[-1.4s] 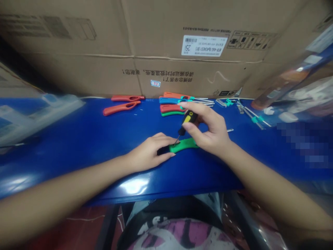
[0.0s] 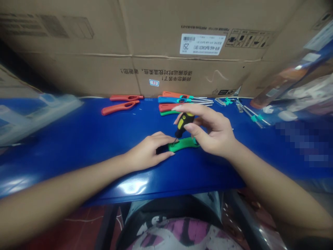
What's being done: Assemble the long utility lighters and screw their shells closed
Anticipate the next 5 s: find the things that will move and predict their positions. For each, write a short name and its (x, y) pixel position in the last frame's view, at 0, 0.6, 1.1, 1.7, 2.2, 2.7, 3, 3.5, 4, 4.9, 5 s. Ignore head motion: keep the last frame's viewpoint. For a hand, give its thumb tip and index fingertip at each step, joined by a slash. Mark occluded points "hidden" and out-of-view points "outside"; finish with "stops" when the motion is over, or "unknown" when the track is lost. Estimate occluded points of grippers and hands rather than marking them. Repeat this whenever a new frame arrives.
black and yellow screwdriver: (183, 124) (183, 127) (183, 124) (182, 126) (185, 127) hidden (190, 126) (187, 125) (188, 125) (236, 109) (233, 114)
right hand: (185, 126)/(175, 109) (184, 134)/(171, 115) (190, 124)/(174, 107) (181, 131)/(174, 116) (179, 131)/(171, 117) (182, 133)/(171, 116) (181, 134)/(171, 120) (183, 130)/(172, 119) (177, 135)/(171, 120) (234, 116)/(233, 114) (234, 122)/(231, 118)

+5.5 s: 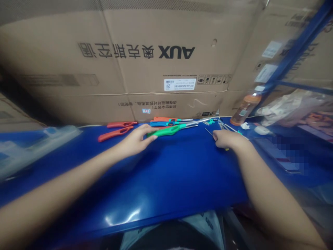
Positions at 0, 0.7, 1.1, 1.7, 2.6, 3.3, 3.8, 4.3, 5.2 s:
green utility lighter: (169, 131) (167, 120) stops
red lighter shell half: (114, 134) (114, 134) (114, 134) (114, 134) (108, 132) (159, 156) (166, 146) (168, 165) (168, 166)
red lighter shell half: (114, 135) (114, 135) (114, 135) (114, 135) (108, 134) (159, 159) (158, 156) stops
left hand: (157, 136)/(160, 131) (157, 120)/(160, 118) (155, 122)/(159, 119) (155, 129)/(159, 125) (112, 134)/(105, 135) (158, 162)/(162, 154) (158, 159)/(159, 145) (158, 159)/(160, 149) (155, 166)/(165, 158)
right hand: (220, 145)/(215, 142) (220, 145)/(215, 143) (213, 142)/(212, 142) (197, 136)/(199, 137) (180, 144)/(183, 148) (172, 161)/(173, 158) (180, 140)/(177, 141) (179, 156)/(177, 158) (176, 161)/(176, 157)

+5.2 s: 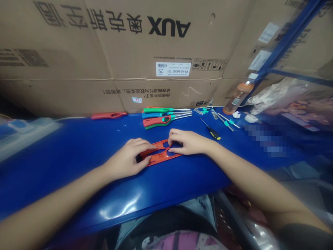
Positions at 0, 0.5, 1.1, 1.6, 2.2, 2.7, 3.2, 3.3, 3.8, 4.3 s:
red lighter shell half: (162, 157) (160, 155) (158, 153) (158, 153) (159, 152) (158, 149) (158, 150) stops
red lighter shell half: (154, 147) (156, 143) (155, 141) (155, 141) (155, 140) (152, 139) stops
metal lighter nozzle with wires: (226, 123) (223, 118) (220, 114) (191, 123) (185, 128) (183, 132) (179, 135) (179, 135) (179, 138) (180, 143)
left hand: (149, 157)/(159, 149) (146, 153)/(153, 148) (143, 152)/(151, 146) (148, 155)/(155, 144) (151, 159)/(157, 147) (152, 154)/(155, 145) (153, 156)/(156, 149) (152, 155)/(156, 149) (152, 153)/(151, 144) (149, 150)/(153, 146)
right hand: (171, 151)/(171, 147) (200, 114)/(201, 114) (216, 115)/(220, 112) (193, 127)/(191, 125) (182, 132)/(186, 130) (177, 137)/(186, 134) (174, 138)/(178, 138) (175, 137)/(178, 139) (174, 138)/(178, 143) (174, 149)/(176, 147)

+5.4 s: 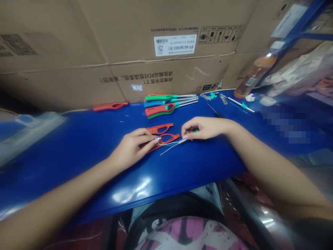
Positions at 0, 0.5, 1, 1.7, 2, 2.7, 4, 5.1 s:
red lighter shell half: (160, 142) (158, 142) (157, 143) (158, 143) (159, 145) (159, 146) stops
metal lighter nozzle with wires: (189, 136) (187, 131) (187, 131) (184, 133) (184, 139) (178, 139) (177, 141) (176, 142)
left hand: (157, 142)/(160, 141) (158, 143)/(161, 142) (158, 142)/(161, 139) (159, 143)/(162, 139) (159, 144)/(163, 140) (160, 144)/(162, 143) (159, 152)/(162, 141) (160, 144)/(161, 143)
right hand: (184, 140)/(185, 141) (182, 134)/(183, 135) (181, 134)/(184, 135) (179, 137)/(178, 136) (176, 144)/(181, 142) (166, 142)/(164, 142) (169, 143)/(164, 142) (167, 151)/(167, 145)

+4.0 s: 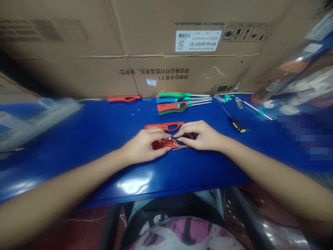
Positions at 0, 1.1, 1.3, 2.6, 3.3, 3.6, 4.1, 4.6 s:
red lighter shell half: (165, 144) (168, 144) (168, 146) (172, 150) stops
left hand: (168, 148)/(173, 138) (171, 141)/(172, 139) (171, 140)/(172, 140) (172, 149)/(176, 147) (172, 155)/(174, 147) stops
right hand: (179, 141)/(174, 139) (177, 149)/(176, 143) (176, 148)/(177, 147) (181, 146)/(176, 143) (182, 145)/(181, 146) (183, 146)/(181, 147) (183, 146)/(182, 148) (186, 141)/(183, 143)

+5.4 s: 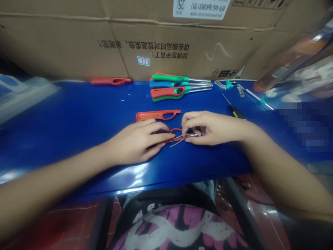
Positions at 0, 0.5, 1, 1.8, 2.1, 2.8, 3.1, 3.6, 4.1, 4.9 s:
metal lighter nozzle with wires: (193, 135) (192, 134) (189, 129) (190, 129) (190, 130) (187, 133) (187, 133) (188, 131) (190, 131) (193, 132)
right hand: (189, 140)/(185, 140) (186, 141)/(188, 142) (187, 134)/(183, 134) (187, 131)/(184, 135) (187, 134)/(180, 137) (180, 138)/(175, 138) (182, 138)/(175, 140) (181, 135)/(179, 138) (182, 136)/(183, 139) (187, 135)/(188, 138)

